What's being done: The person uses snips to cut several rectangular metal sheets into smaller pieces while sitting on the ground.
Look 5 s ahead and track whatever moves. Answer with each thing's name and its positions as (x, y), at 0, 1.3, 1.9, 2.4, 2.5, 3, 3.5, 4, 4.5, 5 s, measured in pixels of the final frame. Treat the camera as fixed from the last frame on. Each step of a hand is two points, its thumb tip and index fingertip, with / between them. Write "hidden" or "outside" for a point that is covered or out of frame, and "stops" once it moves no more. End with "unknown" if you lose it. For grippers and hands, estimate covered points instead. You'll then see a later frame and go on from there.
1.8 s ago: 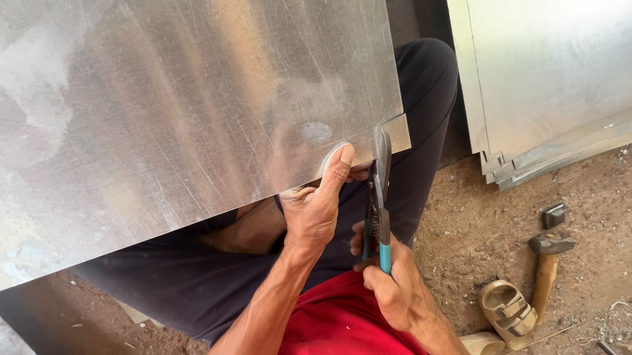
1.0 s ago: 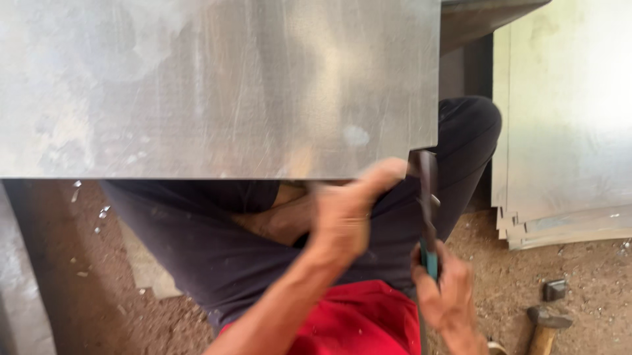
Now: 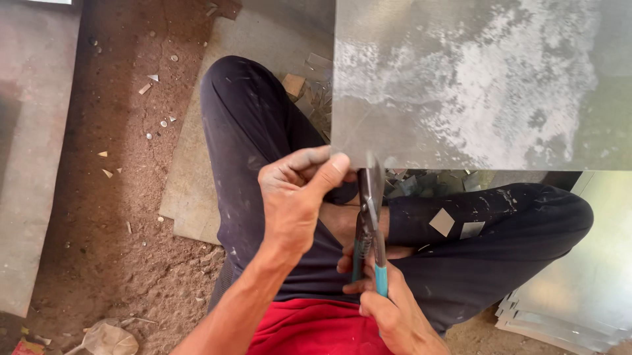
teal-handled tin snips: (371, 227) (477, 284) (471, 261) (464, 267) (466, 283) (430, 263) (387, 235) (388, 235) (437, 282) (485, 289)
metal sheet with white patches: (484, 84) (392, 83) (395, 105) (361, 79) (347, 74) (385, 80) (507, 118) (496, 115) (480, 123) (456, 122)
left hand: (341, 162)/(344, 153) (464, 194)/(458, 209) (496, 211)/(495, 203) (502, 204)/(474, 177) (513, 213)/(486, 178) (167, 112)/(182, 88) (369, 177)/(373, 171) (365, 177)/(368, 172) (416, 159)/(399, 194) (525, 243)/(522, 235)
right hand: (367, 297)/(349, 253) (450, 341)/(439, 294) (443, 313)/(433, 284) (456, 307)/(450, 299) (445, 319)/(438, 308) (414, 309)/(404, 299) (378, 303)/(359, 256) (382, 292)/(374, 282) (444, 343)/(418, 318) (456, 335)/(446, 289)

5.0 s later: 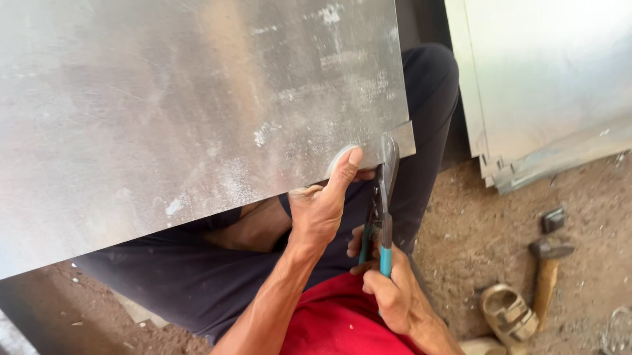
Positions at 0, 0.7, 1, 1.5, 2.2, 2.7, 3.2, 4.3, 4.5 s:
teal-handled tin snips: (382, 210) (390, 206) (376, 238) (376, 238) (376, 238) (347, 210) (343, 202) (259, 212) (253, 215)
metal sheet with white patches: (197, 108) (164, 90) (67, 103) (198, 42) (540, 68) (505, 55) stops
metal sheet with rippled marks: outside outside outside outside outside outside (38, 29) outside outside
left hand: (354, 157)/(355, 147) (328, 153)/(325, 148) (343, 169)/(320, 149) (230, 186)/(244, 201) (513, 85)/(489, 77) outside outside (83, 226)/(95, 217) (64, 219)/(81, 214)
right hand: (371, 275)/(355, 233) (407, 249)/(412, 227) (381, 241)/(403, 209) (432, 188)/(426, 189) (554, 209)/(547, 207) (363, 251)/(378, 212) (367, 251)/(357, 228) (265, 272)/(253, 251) (255, 271)/(254, 266)

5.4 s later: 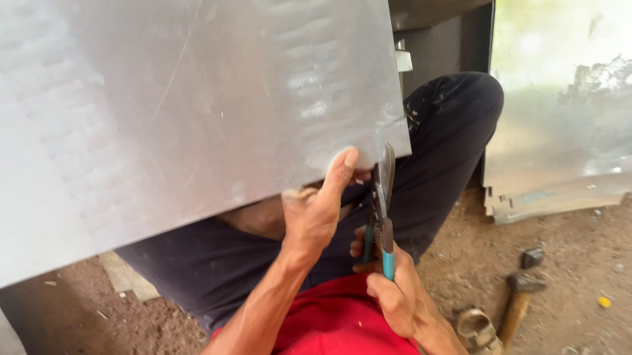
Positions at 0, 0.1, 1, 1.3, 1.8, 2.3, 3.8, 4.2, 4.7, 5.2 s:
teal-handled tin snips: (381, 217) (381, 214) (403, 207) (380, 220) (326, 229) (320, 222) (389, 203) (397, 201) (398, 209) (411, 202)
metal sheet with rippled marks: (197, 113) (200, 112) (130, 127) (133, 121) (294, 43) (288, 49) (205, 108) (189, 103) (153, 99) (146, 88)
left hand: (351, 158)/(357, 156) (353, 159)/(357, 154) (337, 171)/(326, 151) outside (198, 204)/(203, 192) (205, 206)/(209, 199) (365, 154)/(368, 143) (345, 151)/(343, 144) (199, 181)/(205, 175) outside
right hand: (375, 281)/(360, 239) (376, 273)/(361, 230) (396, 263)/(389, 256) (379, 273)/(373, 271) (340, 299)/(321, 259) (325, 288)/(309, 243) (381, 263)/(368, 231) (404, 242)/(403, 233) (400, 245)/(397, 237) (396, 253)/(390, 246)

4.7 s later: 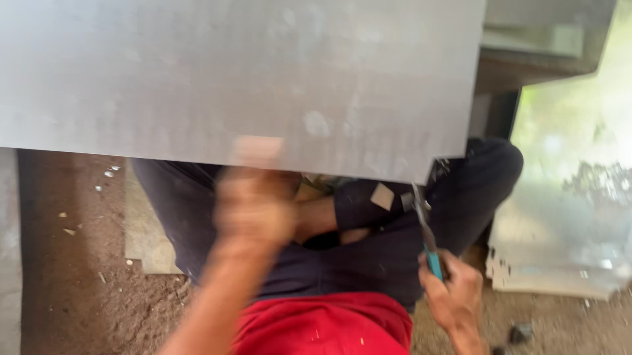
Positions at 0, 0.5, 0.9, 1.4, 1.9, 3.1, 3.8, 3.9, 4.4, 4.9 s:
teal-handled tin snips: (427, 237) (437, 235) (340, 232) (310, 219) (313, 213) (412, 234) (440, 245) (415, 237) (360, 243) (337, 215)
metal sheet with rippled marks: (242, 84) (222, 77) (330, 59) (294, 71) (297, 69) (307, 102) (263, 89) (252, 87) (401, 76) (378, 75)
left hand: (271, 158)/(275, 155) (64, 176)/(76, 170) (246, 173)/(255, 164) (234, 182)/(240, 173) (219, 144)/(223, 153) (415, 179)/(414, 175) (416, 199)/(412, 184) (364, 205)/(357, 182) (277, 167)/(281, 166) (287, 168)/(288, 162)
right hand: (425, 268)/(422, 260) (416, 277)/(411, 270) (353, 295)/(329, 259) (320, 284)/(302, 244) (322, 264)/(317, 261) (392, 281)/(384, 264) (418, 292)/(412, 278) (412, 285)/(407, 277) (366, 298)/(350, 276) (341, 276)/(323, 241)

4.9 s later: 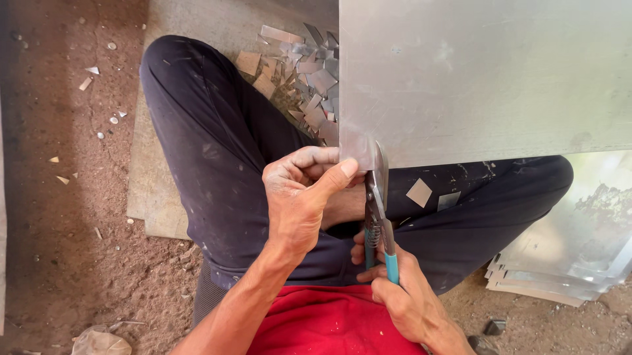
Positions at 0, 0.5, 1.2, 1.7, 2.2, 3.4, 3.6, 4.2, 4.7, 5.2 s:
teal-handled tin snips: (378, 217) (373, 213) (473, 270) (459, 265) (428, 260) (428, 260) (428, 260) (471, 248) (379, 225) (374, 208)
metal sheet with rippled marks: (484, 79) (475, 79) (385, 82) (396, 70) (346, 3) (587, 214) stops
metal sheet with long creases: hidden hidden hidden hidden outside outside outside outside (404, 31) outside
left hand: (350, 165)/(348, 157) (347, 78)/(331, 124) (520, 223)/(511, 217) (511, 218)/(500, 209) (486, 223)/(474, 213) (578, 117)/(602, 107) outside (332, 130)/(332, 121) (322, 160)/(326, 153) (318, 161)/(321, 154)
right hand: (379, 284)/(358, 242) (375, 275)/(369, 268) (452, 316)/(442, 275) (448, 301)/(449, 288) (497, 264)/(496, 241) (520, 305)/(507, 303) (464, 295)/(463, 300) (442, 288)/(438, 270) (399, 289)/(358, 244) (384, 262)/(359, 232)

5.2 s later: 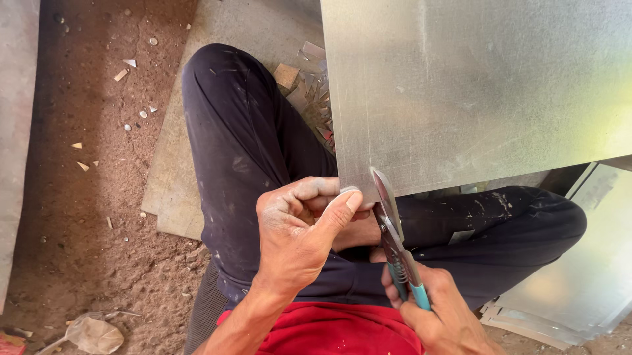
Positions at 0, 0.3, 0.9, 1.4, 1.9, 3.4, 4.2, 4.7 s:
teal-handled tin snips: (395, 245) (403, 245) (470, 299) (483, 299) (489, 311) (417, 262) (488, 299) (492, 296)
metal sheet with long creases: (474, 89) (610, 156) outside outside outside outside outside outside
left hand: (355, 197)/(357, 189) (374, 133)/(363, 166) (531, 259)/(523, 251) (540, 267)/(537, 257) (573, 273)/(542, 251) (420, 194)/(412, 198) (555, 257)/(545, 249) (564, 264)/(561, 255)
right hand: (401, 302)/(377, 266) (409, 306)/(401, 294) outside/(437, 311) (463, 348)/(452, 335) (463, 349)/(459, 341) (410, 311)/(406, 307) (462, 340)/(458, 298) (468, 334)/(458, 324)

